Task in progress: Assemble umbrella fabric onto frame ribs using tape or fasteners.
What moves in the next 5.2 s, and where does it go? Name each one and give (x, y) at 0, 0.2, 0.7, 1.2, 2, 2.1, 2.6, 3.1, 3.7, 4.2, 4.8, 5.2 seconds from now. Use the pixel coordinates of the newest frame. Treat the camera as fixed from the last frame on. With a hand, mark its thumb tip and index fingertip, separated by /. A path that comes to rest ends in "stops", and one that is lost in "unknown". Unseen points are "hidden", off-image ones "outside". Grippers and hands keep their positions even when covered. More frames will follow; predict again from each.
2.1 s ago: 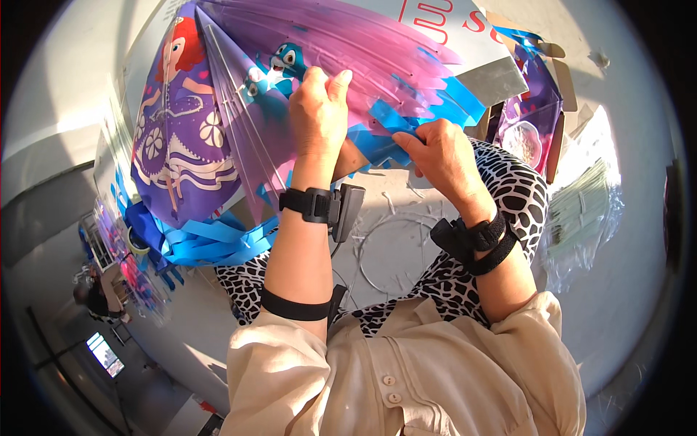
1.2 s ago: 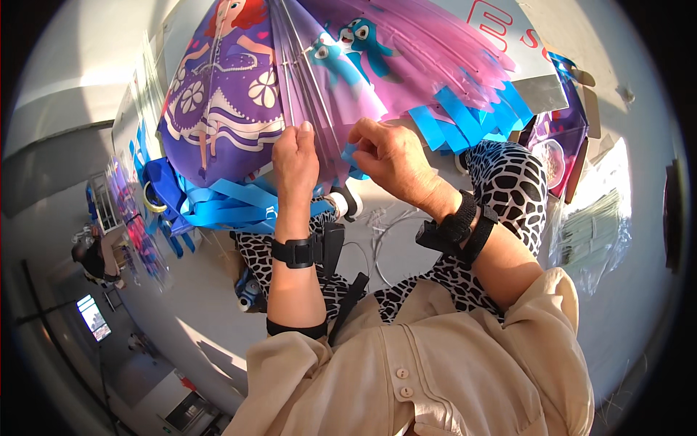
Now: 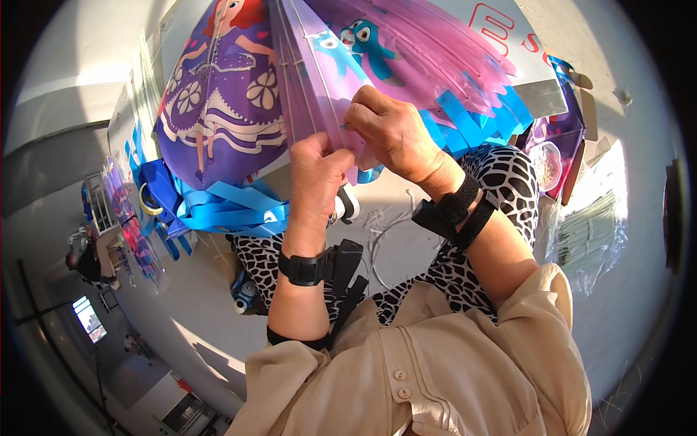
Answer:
purple princess-print fabric stack: (305, 71) (308, 68) (321, 66) (334, 58) (324, 61) (325, 61) (324, 63) (325, 63) (308, 76) stops
bundle of blue ribbon tails: (479, 122) (479, 122) (468, 129) (505, 114) (476, 122) stops
left hand: (350, 153)/(355, 149) (359, 156)/(364, 152) (442, 116)/(434, 100) (452, 121)/(448, 139) (427, 96)/(422, 91) (428, 94)/(422, 91) (432, 96)/(424, 91) (425, 96)/(387, 81) (299, 143)/(291, 149) (309, 150)/(301, 163) (336, 164)/(335, 156) (345, 169)/(345, 152)
right hand: (359, 130)/(353, 121) (374, 87)/(377, 83) (476, 102)/(484, 93) (448, 141)/(473, 112) (446, 127)/(459, 139) (447, 126)/(458, 139) (444, 129)/(458, 140) (444, 132)/(458, 137) (418, 150)/(436, 147) (356, 173)/(359, 156) (356, 172)/(342, 146) (356, 162)/(343, 148)

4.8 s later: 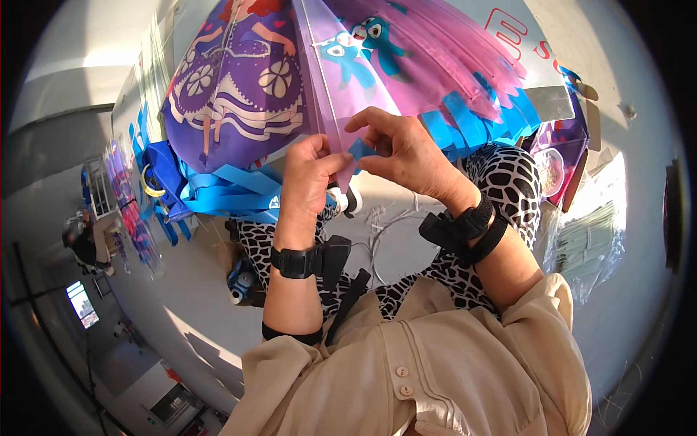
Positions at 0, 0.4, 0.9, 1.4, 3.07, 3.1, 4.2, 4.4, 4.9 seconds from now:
purple princess-print fabric stack: (327, 65) (328, 66) (328, 68) (332, 65) (340, 55) (340, 55) (334, 67) (324, 72) (328, 69)
left hand: (348, 153)/(347, 145) (357, 158)/(357, 141) (356, 159)/(356, 144) (388, 150)/(387, 132) (445, 100)/(434, 96) (445, 99)/(434, 95) (340, 114)/(338, 110) (315, 143)/(311, 147) (335, 150)/(331, 153)
right hand: (369, 161)/(355, 135) (368, 151)/(357, 137) (365, 134)/(359, 121) (430, 71)/(439, 60) (465, 128)/(466, 148) (465, 128)/(466, 148) (473, 135)/(498, 146) (383, 157)/(398, 148) (366, 151)/(367, 143)

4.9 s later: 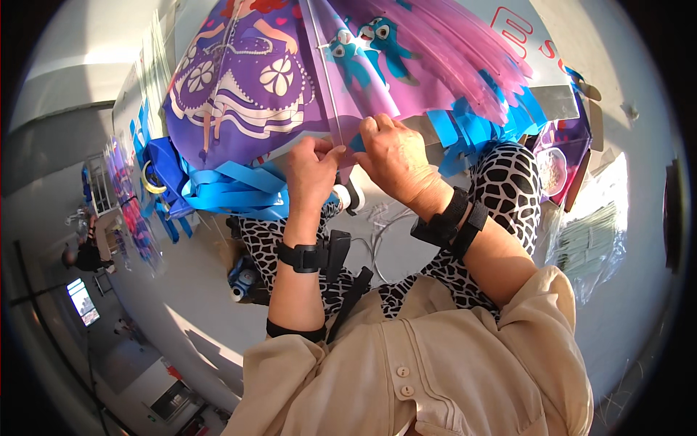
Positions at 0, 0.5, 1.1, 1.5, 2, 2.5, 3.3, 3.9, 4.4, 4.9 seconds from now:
purple princess-print fabric stack: (330, 65) (331, 62) (332, 59) (336, 58) (327, 58) (324, 59) (337, 55) stops
left hand: (337, 147)/(332, 150) (341, 151)/(335, 153) (369, 152)/(361, 148) (360, 131)/(359, 135) (367, 145)/(368, 145) (370, 153)/(368, 147) (433, 92)/(435, 110) (456, 138)/(444, 148) (436, 109)/(425, 113) (447, 95)/(435, 89)
right hand: (368, 148)/(370, 140) (370, 151)/(373, 142) (377, 154)/(376, 135) (384, 141)/(388, 122) (379, 154)/(371, 123) (374, 133)/(364, 120) (481, 120)/(483, 99) (465, 158)/(479, 124) (460, 134)/(466, 152) (465, 129)/(469, 143)

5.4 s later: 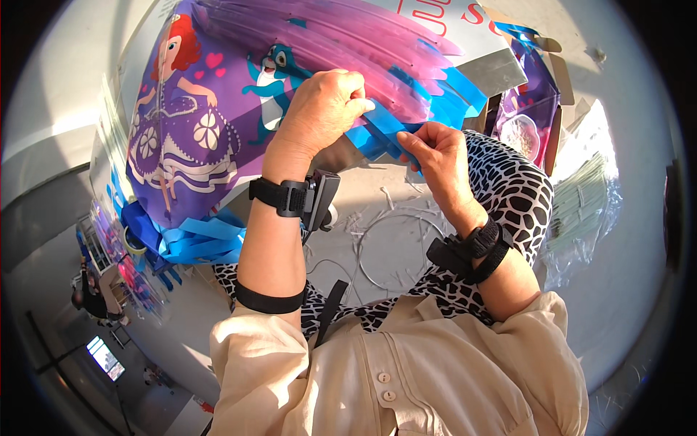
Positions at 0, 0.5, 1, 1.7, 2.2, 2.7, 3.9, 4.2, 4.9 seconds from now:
bundle of blue ribbon tails: (419, 118) (416, 120) (419, 116) (403, 117) (433, 104) (439, 101) (417, 111) (420, 115) (447, 120)
piece of clear tape: hidden hidden hidden hidden hidden (159, 257) (161, 222) (361, 112) (386, 149)
left hand: (370, 105)/(355, 100) (365, 99)/(346, 89) (366, 102)/(322, 90) (292, 85)/(281, 101) (155, 258)/(155, 256) (155, 254)/(157, 259) (163, 227)/(164, 230) (349, 115)/(338, 112) (380, 150)/(370, 147)
right hand: (398, 133)/(409, 149) (401, 131)/(411, 150) (400, 132)/(408, 148) (392, 128)/(400, 142) (436, 110)/(434, 116) (447, 100)/(444, 108) (415, 118)/(413, 128) (405, 126)/(407, 137) (388, 160)/(390, 150)

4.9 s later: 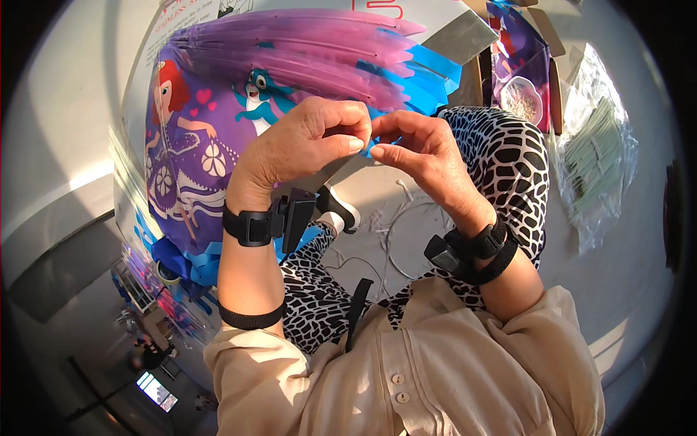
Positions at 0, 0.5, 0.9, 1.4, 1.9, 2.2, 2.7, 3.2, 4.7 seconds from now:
purple princess-print fabric stack: (240, 109) (240, 109) (240, 109) (238, 109) (237, 110) (239, 109) (238, 123) (213, 151) (199, 148)
bundle of long blue ribbons: (205, 265) (205, 265) (205, 265) (205, 265) (205, 265) (205, 265) (205, 265) (223, 289) (232, 274)
bundle of blue ribbon tails: (414, 98) (403, 98) (402, 101) (406, 90) (411, 88) (414, 86) (411, 95) (407, 129) (416, 131)
piece of clear tape: (367, 142) (349, 135) (352, 112) (354, 107) (352, 107) hidden hidden hidden hidden
left hand: (360, 144)/(351, 143) (338, 131)/(333, 129) (335, 105)/(332, 103) (343, 101)/(338, 99) (344, 98)/(316, 93) (340, 102)/(299, 103) (327, 172)/(313, 179) (221, 280)/(211, 283) (254, 262)/(227, 262)
right hand: (371, 152)/(374, 141) (352, 142)/(357, 145) (373, 137)/(370, 138) (372, 140)/(361, 117) (377, 141)/(368, 113) (378, 139)/(366, 110) (355, 143)/(343, 94) (330, 202)/(323, 177) (364, 58)/(373, 5)

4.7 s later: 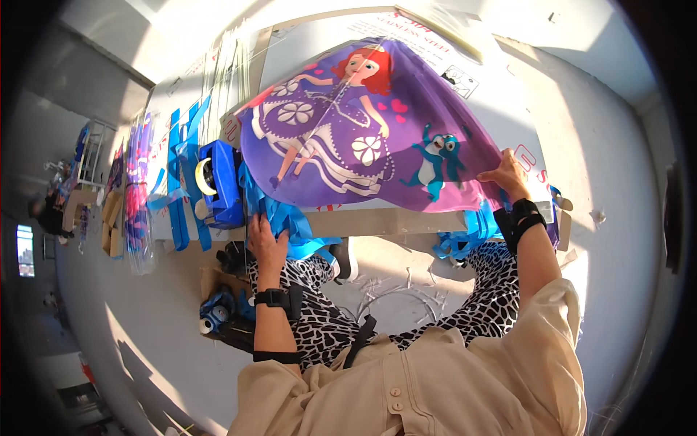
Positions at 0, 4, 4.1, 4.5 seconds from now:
purple princess-print fabric stack: (376, 131) (429, 188) (430, 188) (409, 179)
bundle of long blue ribbons: (285, 223) (327, 256) (330, 256) (325, 257)
bundle of blue ribbon tails: (474, 232) (560, 187) (562, 188) (511, 213)
left hand: (285, 233)/(264, 213) (345, 130)/(335, 104) (330, 152)/(320, 125) (314, 203)/(305, 158)

